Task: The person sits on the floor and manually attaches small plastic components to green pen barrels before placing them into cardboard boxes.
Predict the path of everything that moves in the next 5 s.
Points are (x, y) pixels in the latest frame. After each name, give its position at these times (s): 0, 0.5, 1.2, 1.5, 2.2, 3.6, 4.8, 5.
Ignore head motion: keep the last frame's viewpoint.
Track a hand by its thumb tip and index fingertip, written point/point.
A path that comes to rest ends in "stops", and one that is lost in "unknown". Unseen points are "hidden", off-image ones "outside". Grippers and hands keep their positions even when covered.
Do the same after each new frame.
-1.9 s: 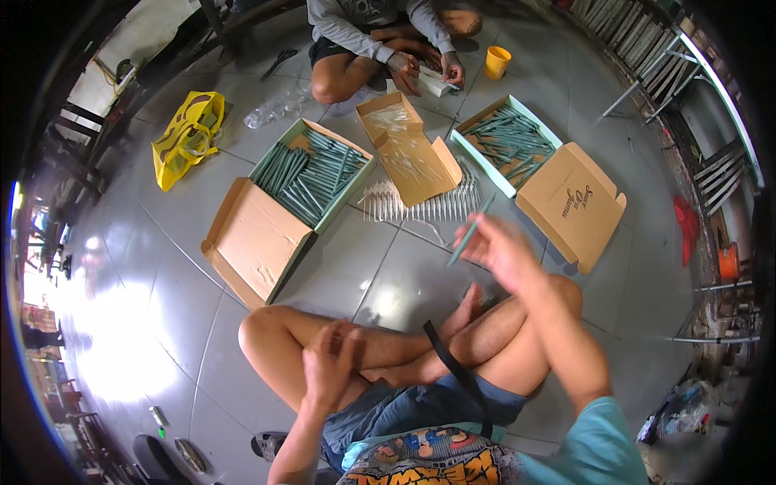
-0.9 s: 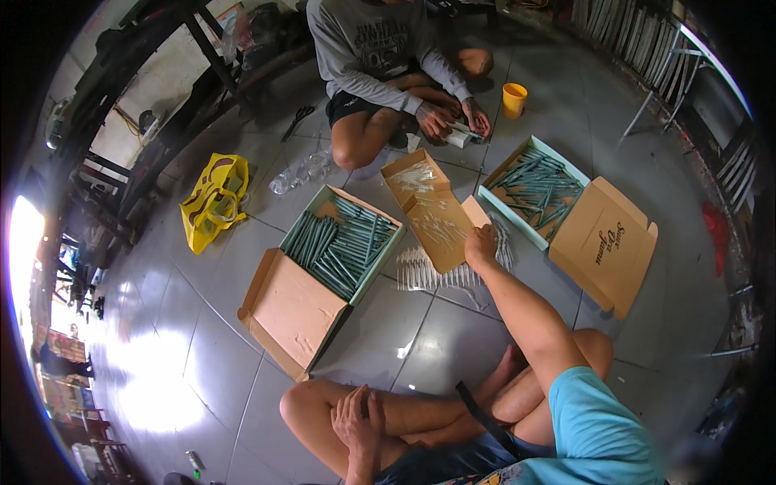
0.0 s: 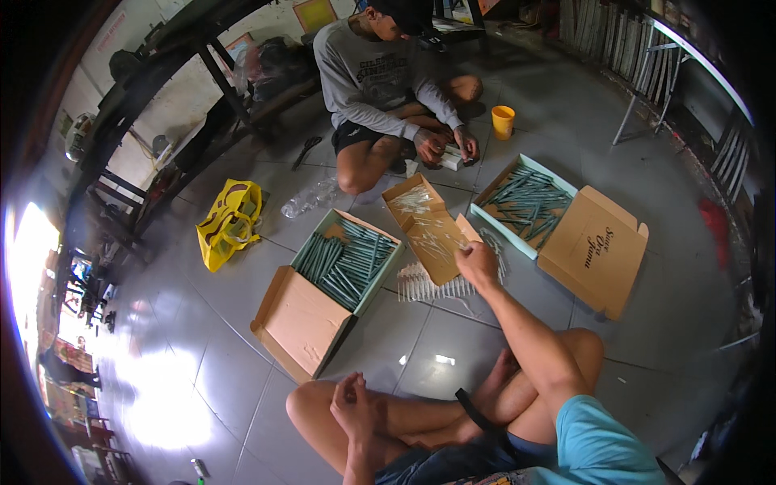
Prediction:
thin clear plastic component: (464, 242) (421, 369) (418, 393) (407, 395) (409, 396) (417, 415) (407, 432) (396, 434)
left hand: (361, 380)/(358, 377) (408, 370)/(412, 358) (412, 384)/(421, 378) (392, 380)/(403, 374) (387, 372)/(399, 370) (414, 414)/(409, 412) (388, 420)/(395, 420) (353, 416)/(363, 419)
right hand: (461, 251)/(466, 255) (429, 375)/(431, 372) (421, 401)/(421, 397) (416, 415)/(421, 417) (429, 417)/(427, 414) (428, 424)/(426, 402) (415, 448)/(419, 448) (421, 455)/(430, 462)

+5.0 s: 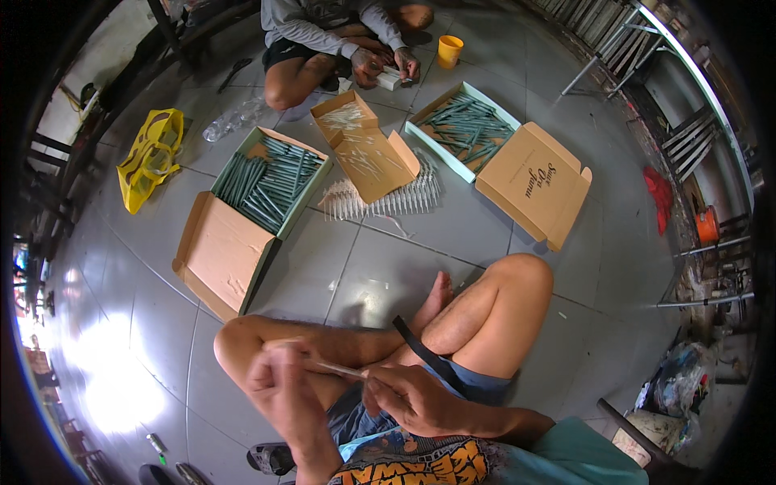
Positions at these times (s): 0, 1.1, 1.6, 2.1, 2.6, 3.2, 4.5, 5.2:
thin clear plastic component: (337, 369) (359, 338) (362, 346) (324, 343) (345, 381) (340, 386) (397, 386) (449, 361)
left hand: (284, 350)/(296, 353) (343, 333)/(354, 334) (341, 331)/(352, 333) (290, 331)/(299, 331) (338, 381)/(339, 376) (300, 378)/(315, 377) (377, 401)/(374, 392) (348, 407)/(356, 401)
right hand: (369, 392)/(380, 400) (363, 352)/(359, 344) (378, 359)/(368, 347) (397, 366)/(394, 351) (353, 393)/(350, 381) (366, 402)/(362, 389) (391, 391)/(392, 385) (425, 375)/(427, 374)

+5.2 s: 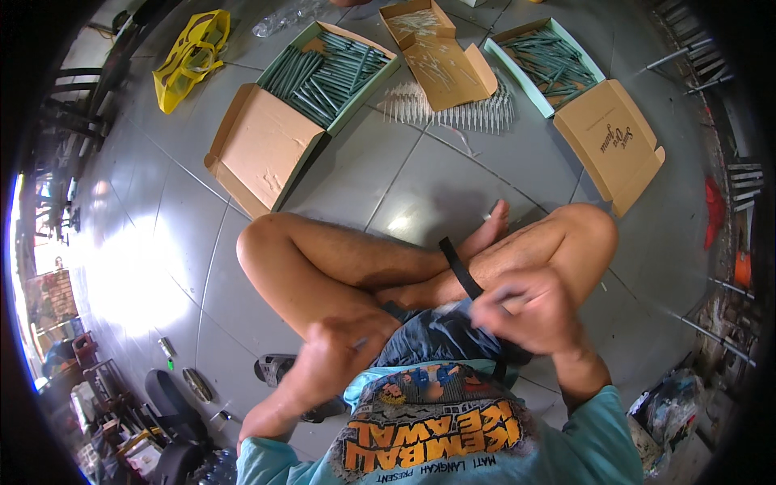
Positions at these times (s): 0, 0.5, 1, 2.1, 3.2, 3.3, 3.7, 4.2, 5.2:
thin clear plastic component: (509, 303) (490, 290) (463, 307) (526, 291) (425, 276) (415, 279) (405, 259) (438, 259) (455, 269)
left hand: (380, 334)/(391, 327) (446, 308)/(438, 295) (418, 318)/(408, 306) (323, 293)/(320, 282) (409, 271)/(425, 264) (398, 264)/(409, 262) (395, 248)/(403, 242) (424, 264)/(431, 257) (436, 273)/(444, 263)
right hand: (480, 313)/(480, 312) (476, 299)/(472, 292) (477, 310)/(475, 305) (506, 308)/(509, 302) (439, 288)/(418, 296) (430, 295)/(414, 304) (465, 263)/(462, 258) (464, 266)/(452, 256) (472, 276)/(458, 271)

